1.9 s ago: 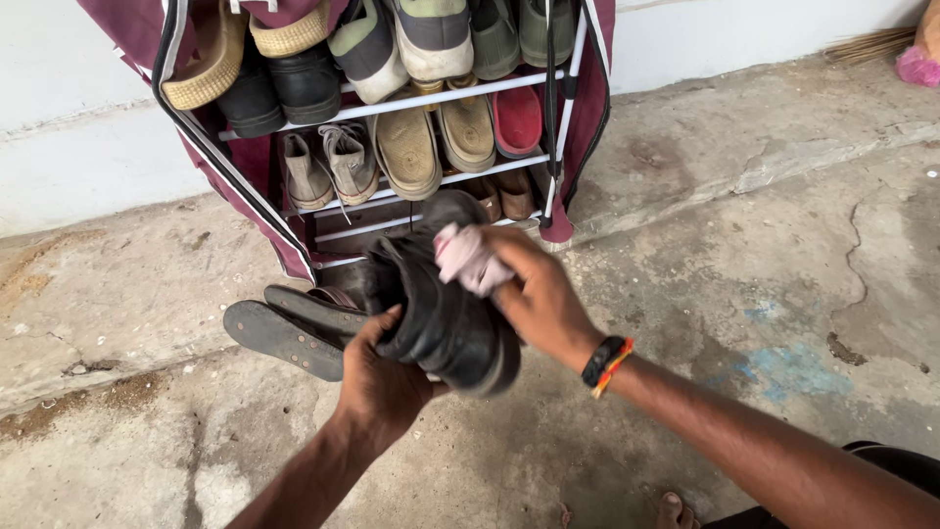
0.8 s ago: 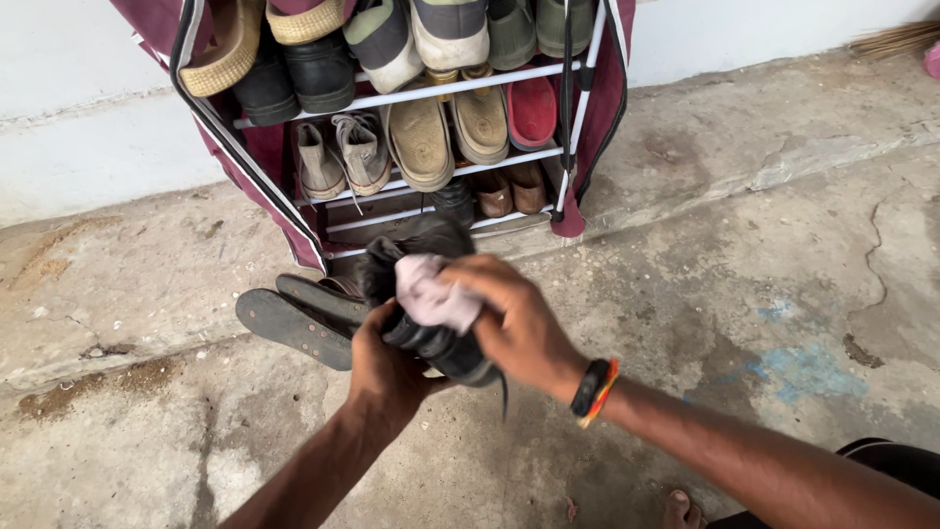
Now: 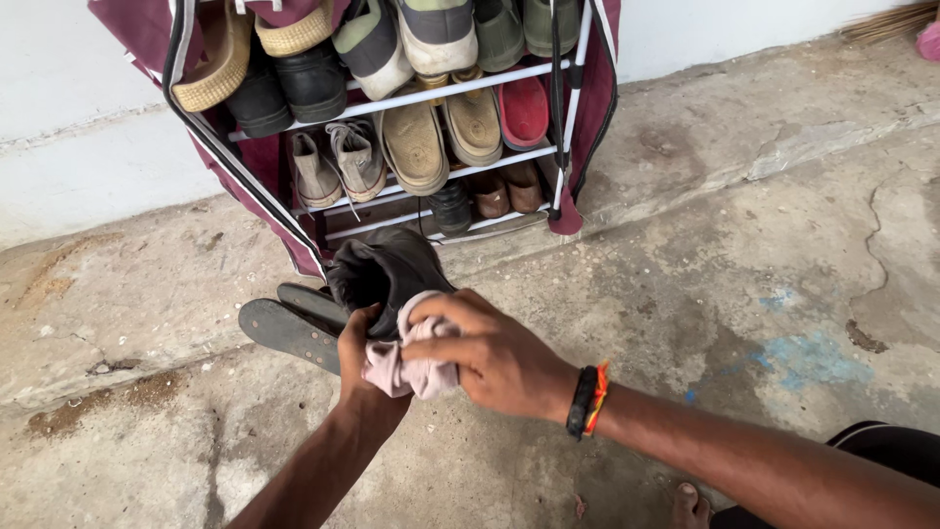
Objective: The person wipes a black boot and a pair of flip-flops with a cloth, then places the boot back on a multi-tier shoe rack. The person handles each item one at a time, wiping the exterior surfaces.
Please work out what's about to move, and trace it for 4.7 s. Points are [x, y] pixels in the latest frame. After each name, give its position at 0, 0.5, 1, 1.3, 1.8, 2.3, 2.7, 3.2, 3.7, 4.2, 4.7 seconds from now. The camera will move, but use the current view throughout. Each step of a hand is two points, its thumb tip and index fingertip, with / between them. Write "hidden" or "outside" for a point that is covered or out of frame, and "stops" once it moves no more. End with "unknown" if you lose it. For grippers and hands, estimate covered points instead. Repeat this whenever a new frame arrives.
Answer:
black leather boot: [394, 287] [434, 304] [442, 298] [405, 281] [424, 296] [433, 301] [442, 307] [468, 313] [446, 310] [435, 303] [457, 310]
pale pink cloth: [414, 359] [463, 266] [491, 256] [466, 277] [464, 255] [451, 302] [459, 285] [519, 225] [483, 262] [475, 256] [522, 218]
left hand: [377, 303]/[428, 312] [390, 308]/[421, 301] [395, 311]/[435, 298] [360, 301]/[408, 286] [381, 309]/[415, 301] [402, 317]/[434, 310] [411, 318]/[443, 307] [423, 332]/[445, 326] [404, 333]/[430, 313] [392, 323]/[424, 310] [408, 328]/[436, 315]
right hand: [450, 352]/[408, 353] [483, 282]/[463, 254] [513, 262]/[483, 248] [498, 299]/[469, 287] [486, 271]/[469, 233] [481, 294]/[444, 283] [487, 275]/[453, 268] [540, 229]/[515, 197] [494, 268]/[479, 265] [496, 286]/[469, 270] [529, 217]/[529, 174]

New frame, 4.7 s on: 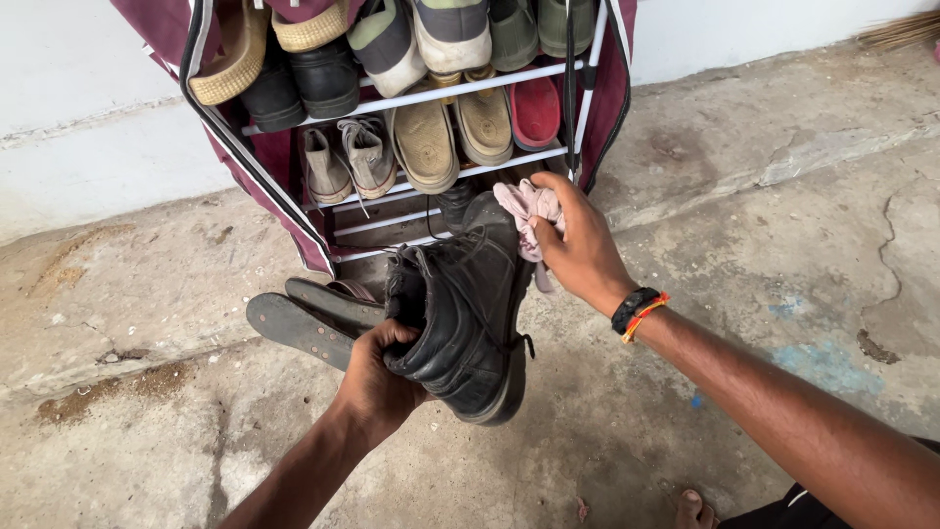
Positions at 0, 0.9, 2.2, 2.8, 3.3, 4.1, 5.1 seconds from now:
black leather boot: [463, 312] [460, 314] [480, 312] [467, 321] [460, 312] [466, 305] [492, 323]
pale pink cloth: [530, 220] [510, 228] [532, 215] [511, 255] [518, 248] [547, 217] [572, 180]
left hand: [414, 328]/[442, 316] [414, 328]/[442, 319] [435, 363]/[443, 289] [433, 348]/[422, 292] [422, 330]/[409, 294] [414, 346]/[402, 281] [424, 350]/[439, 327]
right hand: [537, 220]/[538, 177] [512, 240]/[511, 201] [536, 234]/[531, 193] [526, 265]/[499, 241] [541, 257]/[515, 238] [561, 227]/[555, 198] [572, 188]/[574, 160]

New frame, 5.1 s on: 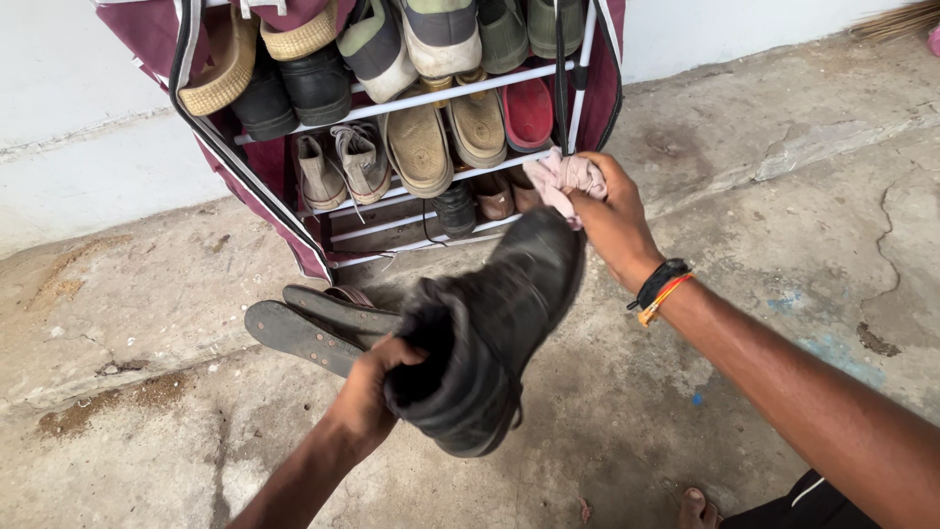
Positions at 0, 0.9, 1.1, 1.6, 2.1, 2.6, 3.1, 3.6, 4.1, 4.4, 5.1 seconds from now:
black leather boot: [488, 326] [481, 288] [460, 292] [452, 301] [442, 290] [439, 319] [438, 323] [431, 306] [436, 315] [427, 292] [417, 292]
pale pink cloth: [564, 181] [560, 173] [554, 171] [501, 211] [529, 214] [451, 258] [412, 280] [499, 215] [468, 242] [397, 318] [410, 309]
left hand: [419, 355]/[435, 331] [373, 291]/[345, 275] [337, 286]/[398, 305] [392, 295]/[372, 287] [372, 291]/[357, 292] [403, 302]/[369, 288] [406, 310]/[374, 290] [387, 299]/[356, 289] [386, 299]/[361, 303] [372, 315]/[346, 306] [380, 294]/[344, 300]
right hand: [564, 189]/[565, 161] [530, 224]/[555, 143] [525, 219]/[549, 139] [507, 231]/[502, 189] [541, 222]/[539, 192] [494, 248]/[463, 253] [465, 292]/[423, 291] [521, 238]/[510, 218] [492, 263]/[469, 245] [428, 341]/[417, 348] [437, 317]/[415, 315]

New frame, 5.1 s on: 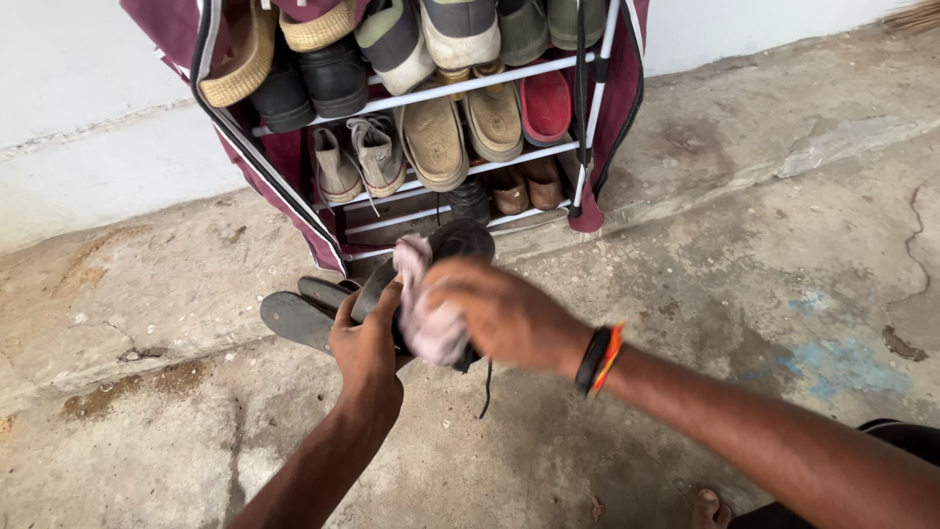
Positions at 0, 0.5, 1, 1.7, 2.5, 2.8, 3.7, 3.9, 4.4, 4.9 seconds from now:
black leather boot: [433, 287] [423, 286] [425, 295] [443, 302] [445, 320] [429, 306] [435, 296] [462, 274] [472, 292] [458, 313]
pale pink cloth: [427, 304] [434, 305] [428, 293] [428, 273] [472, 251] [499, 257] [461, 238] [491, 223] [466, 228] [401, 274]
left hand: [397, 288]/[360, 293] [385, 290]/[352, 291] [388, 296]/[359, 290] [411, 295]/[387, 283] [399, 287]/[376, 284] [364, 279]/[355, 286] [370, 274]/[367, 295] [427, 302]/[390, 273] [472, 363]/[425, 257] [472, 348]/[426, 277]
right hand: [454, 312]/[432, 310] [483, 301]/[449, 308] [477, 298]/[453, 288] [443, 312]/[426, 273] [490, 277]/[477, 261] [506, 301]/[489, 284] [503, 289]/[474, 258] [510, 257]/[493, 236] [517, 255]/[493, 232] [459, 286]/[436, 250]

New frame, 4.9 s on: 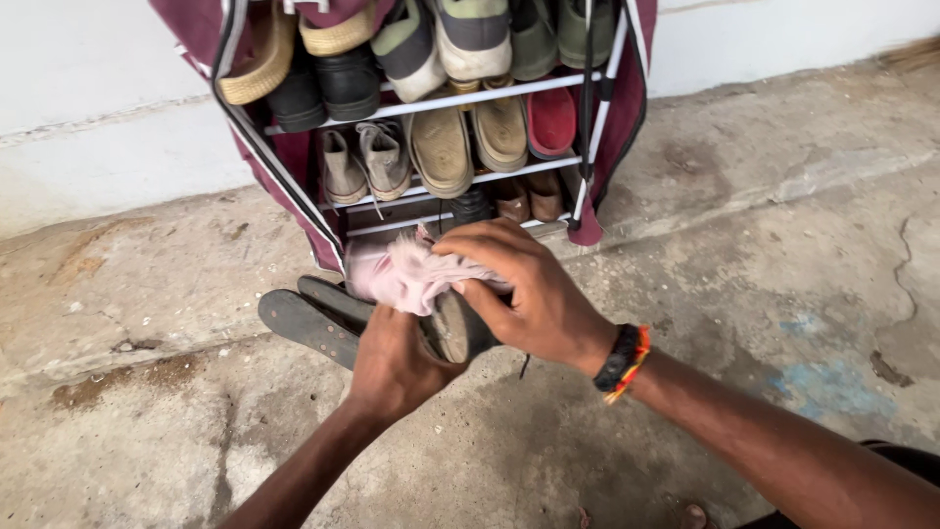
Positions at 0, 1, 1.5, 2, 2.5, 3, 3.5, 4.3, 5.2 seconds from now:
black leather boot: [463, 316] [450, 282] [484, 328] [440, 292] [479, 313] [470, 302] [475, 284] [444, 297] [420, 281]
pale pink cloth: [411, 273] [483, 221] [467, 254] [473, 233] [514, 241] [544, 273] [535, 232] [509, 231] [557, 183]
left hand: [473, 352]/[432, 279] [449, 328]/[391, 244] [440, 371]/[458, 291] [444, 334]/[397, 253] [437, 355]/[466, 306] [435, 352]/[463, 330] [446, 330]/[388, 267] [432, 287]/[413, 311] [419, 310]/[397, 289]
right hand: [466, 288]/[446, 252] [512, 246]/[503, 219] [488, 261]/[477, 234] [488, 270]/[475, 248] [505, 260]/[507, 248] [518, 275]/[503, 251] [518, 260]/[542, 222] [504, 253]/[535, 214] [583, 197]/[585, 160]

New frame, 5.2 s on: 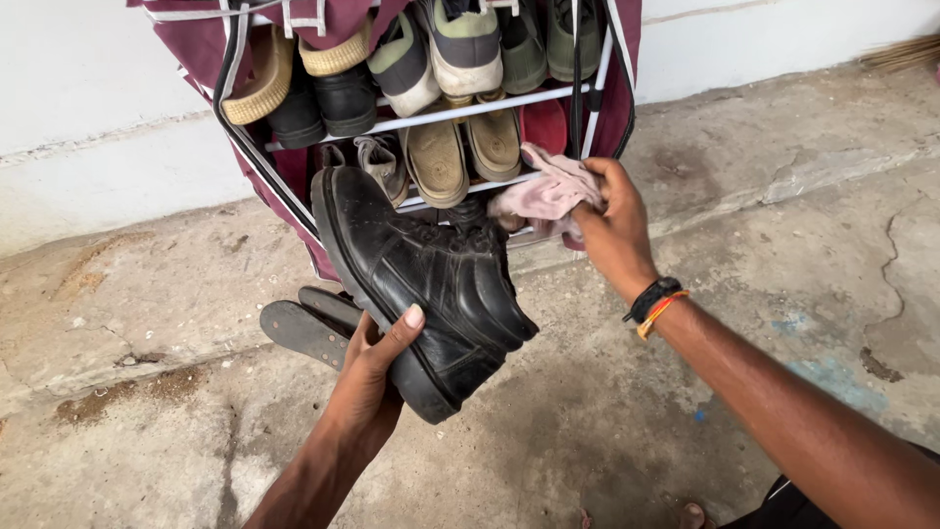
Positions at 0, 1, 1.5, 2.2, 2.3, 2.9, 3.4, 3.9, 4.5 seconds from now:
black leather boot: [419, 291] [456, 310] [449, 325] [451, 333] [444, 330] [462, 334] [470, 352] [426, 313] [494, 300]
pale pink cloth: [549, 194] [503, 249] [480, 274] [468, 287] [455, 297] [465, 278] [439, 297] [426, 311] [437, 191]
left hand: [419, 320]/[396, 299] [457, 348]/[419, 321] [450, 343]/[402, 334] [450, 344]/[405, 341] [444, 338]/[407, 334] [432, 329]/[402, 332] [419, 328]/[440, 320] [395, 313]/[394, 301] [483, 276]/[434, 269]
right hand: [574, 207]/[575, 171] [532, 254]/[506, 258] [520, 278]/[483, 269] [504, 294]/[477, 285] [492, 310]/[466, 302] [493, 285]/[470, 253] [445, 318]/[429, 280] [430, 360]/[411, 335] [445, 202]/[438, 168]

